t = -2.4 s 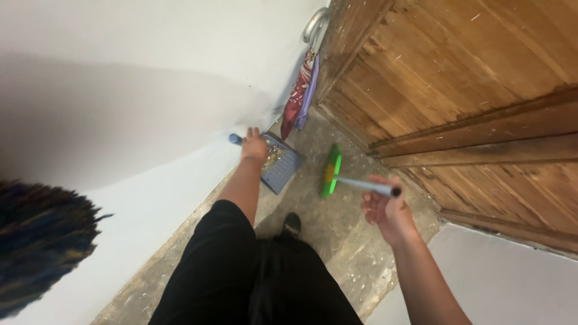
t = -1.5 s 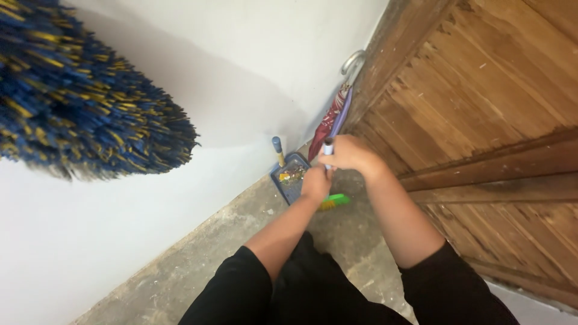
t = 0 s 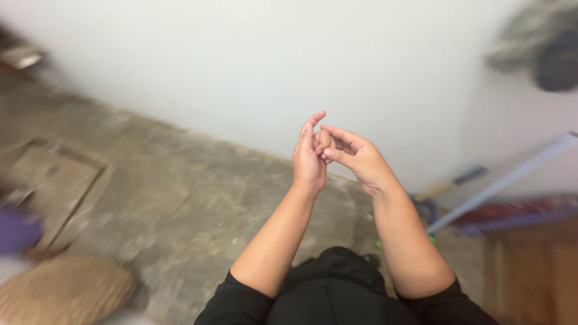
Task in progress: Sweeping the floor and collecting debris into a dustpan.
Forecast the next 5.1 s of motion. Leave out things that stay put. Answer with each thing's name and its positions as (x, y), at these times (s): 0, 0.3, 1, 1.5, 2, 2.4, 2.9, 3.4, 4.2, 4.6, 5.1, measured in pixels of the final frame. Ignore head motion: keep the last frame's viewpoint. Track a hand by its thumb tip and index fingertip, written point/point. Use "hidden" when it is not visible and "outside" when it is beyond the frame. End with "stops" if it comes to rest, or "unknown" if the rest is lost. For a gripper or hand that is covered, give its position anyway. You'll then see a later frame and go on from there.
left hand: (307, 124)/(325, 114) (138, 183)/(161, 161) outside outside outside outside outside outside outside outside outside
right hand: (329, 148)/(323, 129) (173, 190)/(166, 180) outside outside outside outside outside outside outside outside outside

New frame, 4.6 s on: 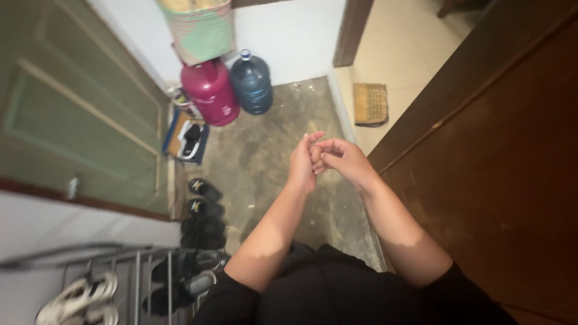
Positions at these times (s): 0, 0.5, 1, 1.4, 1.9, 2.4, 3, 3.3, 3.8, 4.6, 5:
left hand: (306, 135)/(323, 135) (326, 44)/(339, 48) outside outside (526, 4)/(529, 14) outside outside outside outside outside outside
right hand: (321, 154)/(316, 149) (330, 50)/(326, 47) outside outside (519, 3)/(519, 7) outside outside outside outside outside outside

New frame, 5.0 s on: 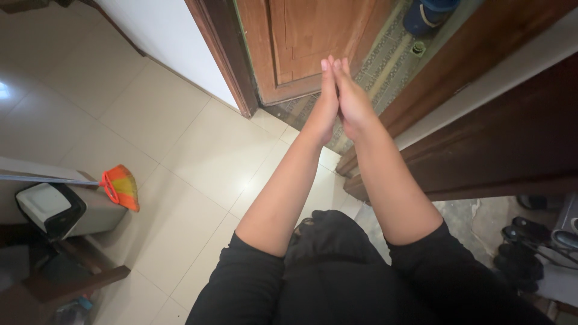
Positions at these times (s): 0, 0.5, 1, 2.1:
left hand: (323, 65)/(334, 61) (357, 40)/(361, 37) (367, 0)/(363, 6) outside
right hand: (337, 63)/(341, 61) (372, 41)/(368, 40) (389, 22)/(386, 10) outside

